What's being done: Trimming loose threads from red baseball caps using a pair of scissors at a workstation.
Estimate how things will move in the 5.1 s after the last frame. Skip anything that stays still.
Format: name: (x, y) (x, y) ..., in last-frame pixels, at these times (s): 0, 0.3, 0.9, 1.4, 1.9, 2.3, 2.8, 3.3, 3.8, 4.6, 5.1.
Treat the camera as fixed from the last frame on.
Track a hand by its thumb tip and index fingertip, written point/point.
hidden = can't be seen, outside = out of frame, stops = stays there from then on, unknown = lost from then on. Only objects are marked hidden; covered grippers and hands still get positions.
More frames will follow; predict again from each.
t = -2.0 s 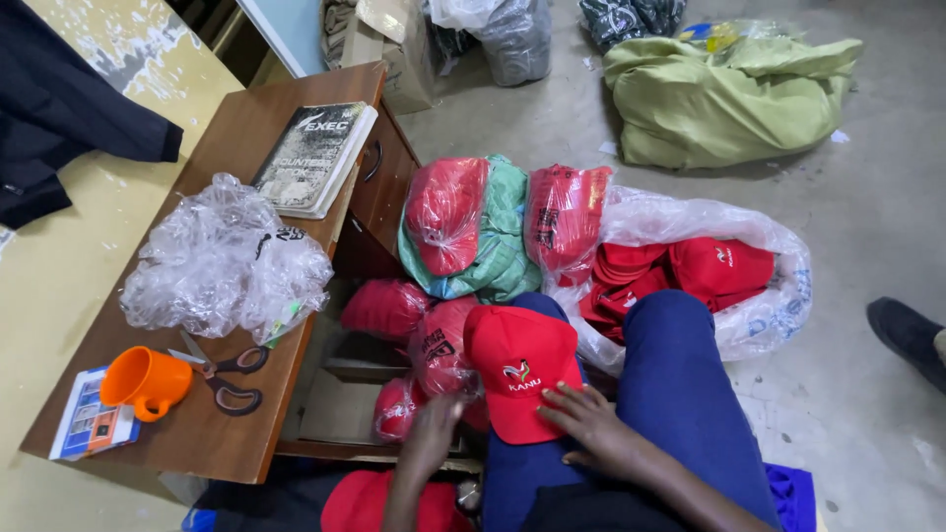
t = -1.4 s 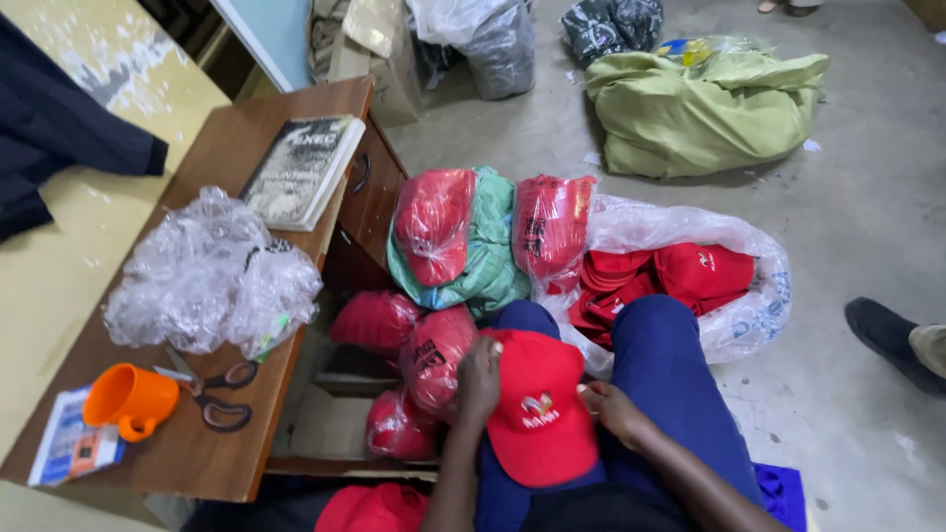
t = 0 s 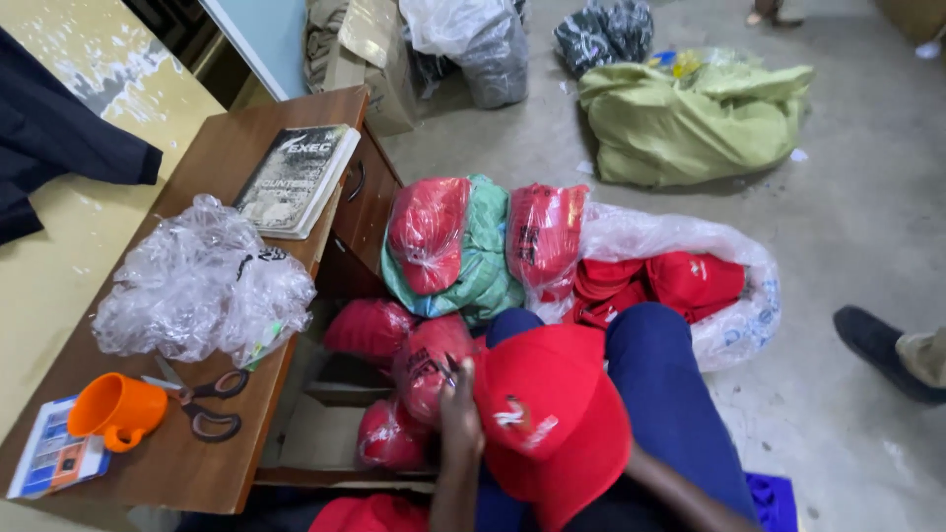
red KANU baseball cap: (550, 418) (560, 395) (558, 385) (551, 378) stops
small thread snips: (448, 369) (462, 385) (481, 395) (498, 398) (519, 402) (519, 400) (517, 396) (520, 396) (522, 394) (538, 404) (539, 399)
left hand: (465, 360)/(472, 378) (472, 371)/(483, 392) (488, 383)/(502, 397) (496, 389)/(504, 395) (526, 415)/(520, 377) (526, 406)/(522, 377) (522, 403)/(521, 375) (519, 399)/(524, 376) (520, 400)/(523, 375) (542, 410)/(538, 391) (538, 406)/(540, 390)
right hand: (593, 369)/(584, 367) (615, 397)/(608, 379) (630, 386)/(588, 369) (583, 444)/(560, 383) (573, 417)/(557, 360) (572, 422)/(559, 360) (571, 422)/(558, 360) (573, 422)/(557, 362) (574, 423)/(561, 363) (589, 400)/(557, 369) (588, 400)/(558, 369)

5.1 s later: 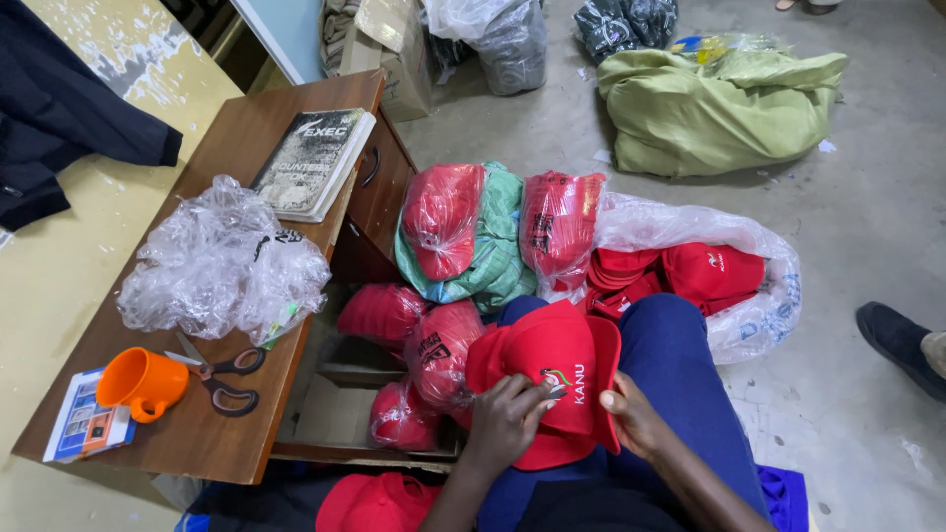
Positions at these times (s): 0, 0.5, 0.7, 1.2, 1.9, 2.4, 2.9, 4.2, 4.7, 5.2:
small thread snips: (551, 393) (552, 395) (552, 392) (555, 393) (552, 395) (534, 399) (555, 406) (570, 406) stops
left hand: (550, 401)/(552, 385) (551, 401)/(555, 390) (552, 399)/(556, 385) (557, 401)/(558, 387) (555, 399)/(558, 385) (536, 408)/(538, 383) (556, 411)/(556, 390) (572, 416)/(574, 396) (566, 409)/(570, 394) (571, 412)/(568, 390)

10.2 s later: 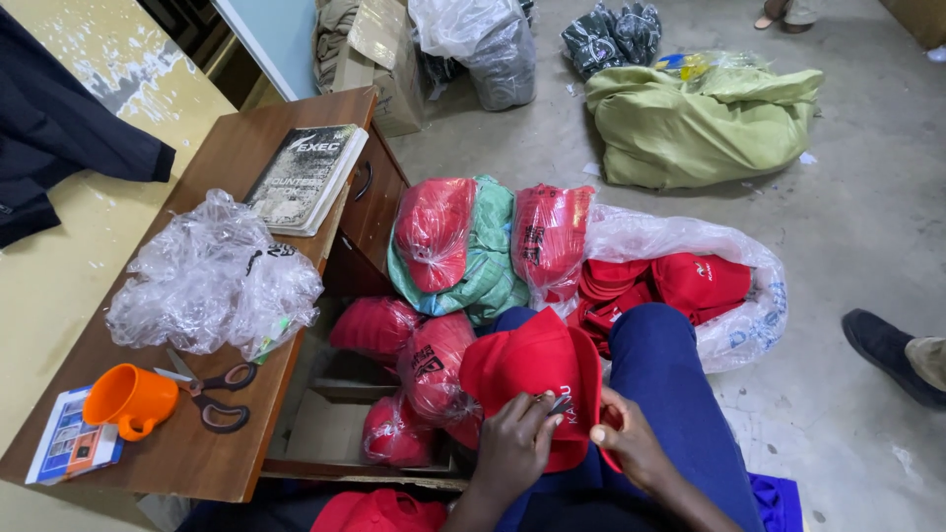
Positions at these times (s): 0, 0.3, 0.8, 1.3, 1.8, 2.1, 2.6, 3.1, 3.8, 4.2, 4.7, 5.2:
red KANU baseball cap: (544, 378) (546, 375) (547, 376) (543, 378) (540, 394) (483, 439) (371, 510) stops
red KANU baseball cap: (473, 368) (473, 368) (473, 368) (473, 368) (473, 368) (473, 368) (525, 386) (543, 399) (569, 387) (555, 387) stops
small thread snips: (557, 405) (559, 400) (556, 401) (539, 402) (474, 405) (475, 390) (478, 368) (480, 350) (500, 404) (523, 414) (520, 407) (521, 404)
left hand: (557, 415)/(554, 393) (556, 410)/(556, 393) (552, 411)/(553, 392) (545, 407)/(541, 381) (485, 383)/(481, 355) (427, 401)/(438, 402) (449, 381)/(449, 370) (490, 352)/(501, 349) (506, 394)/(514, 388) (528, 416)/(511, 373) (522, 415)/(524, 390) (520, 415)/(526, 388)
right hand: (592, 428)/(568, 389) (593, 425)/(568, 389) (591, 429)/(567, 386) (588, 432)/(564, 385) (607, 458)/(567, 388) (580, 513)/(544, 461) (557, 455)/(556, 432) (580, 410)/(570, 406) (609, 419)/(579, 383) (603, 416)/(563, 369) (598, 403)/(557, 366) (595, 406)/(563, 362)

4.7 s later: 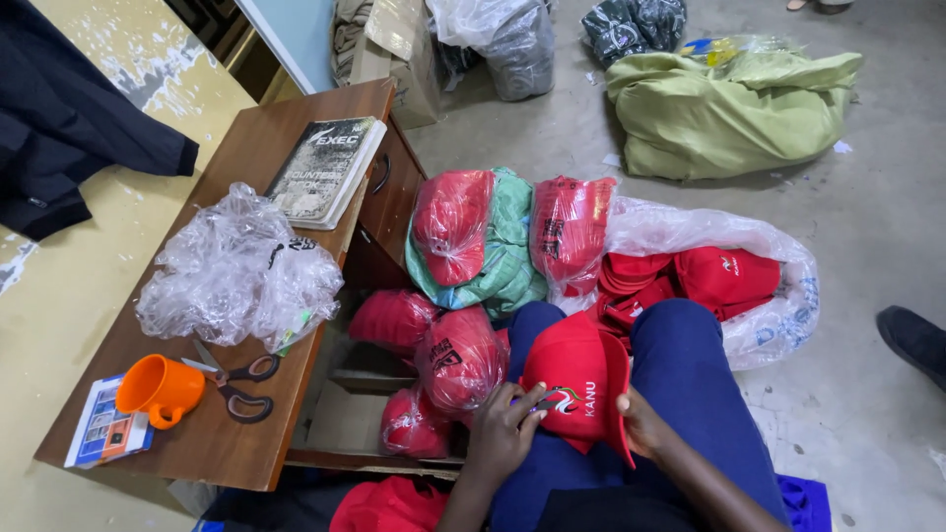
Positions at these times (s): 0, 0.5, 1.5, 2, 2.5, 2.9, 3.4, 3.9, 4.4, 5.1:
left hand: (543, 410)/(545, 385) (541, 410)/(547, 383) (535, 403)/(544, 381) (537, 401)/(544, 382) (537, 401)/(546, 381) (559, 414)/(559, 389) (556, 414)/(557, 395) stops
right hand: (622, 400)/(578, 361) (618, 403)/(584, 357) (620, 407)/(581, 362) (622, 402)/(581, 361) (620, 397)/(582, 364) (611, 374)/(579, 373) (609, 373)/(568, 371) (604, 375)/(565, 374) (608, 375)/(570, 372) (608, 385)/(565, 373)

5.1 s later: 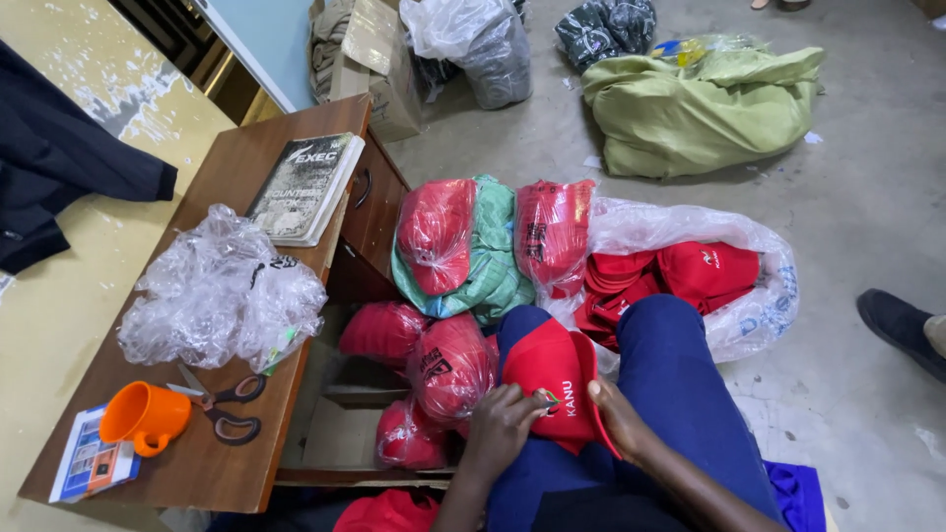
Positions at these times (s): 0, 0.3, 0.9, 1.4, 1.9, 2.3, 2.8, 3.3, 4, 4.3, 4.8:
left hand: (543, 410)/(545, 400) (544, 410)/(547, 397) (556, 410)/(554, 392) (558, 412)/(553, 390) (556, 413)/(552, 391) (559, 414)/(555, 392) (555, 408)/(558, 398) (552, 412)/(553, 394) (552, 405)/(553, 390) (562, 418)/(558, 395) (562, 418)/(559, 399)
right hand: (590, 382)/(549, 374) (594, 382)/(556, 372) (596, 387)/(570, 377) (590, 392)/(565, 377) (593, 386)/(563, 373) (590, 390)/(564, 370) (596, 400)/(564, 378) (596, 398)/(562, 373) (594, 388)/(560, 373) (599, 371)/(561, 370) (594, 375)/(566, 377)

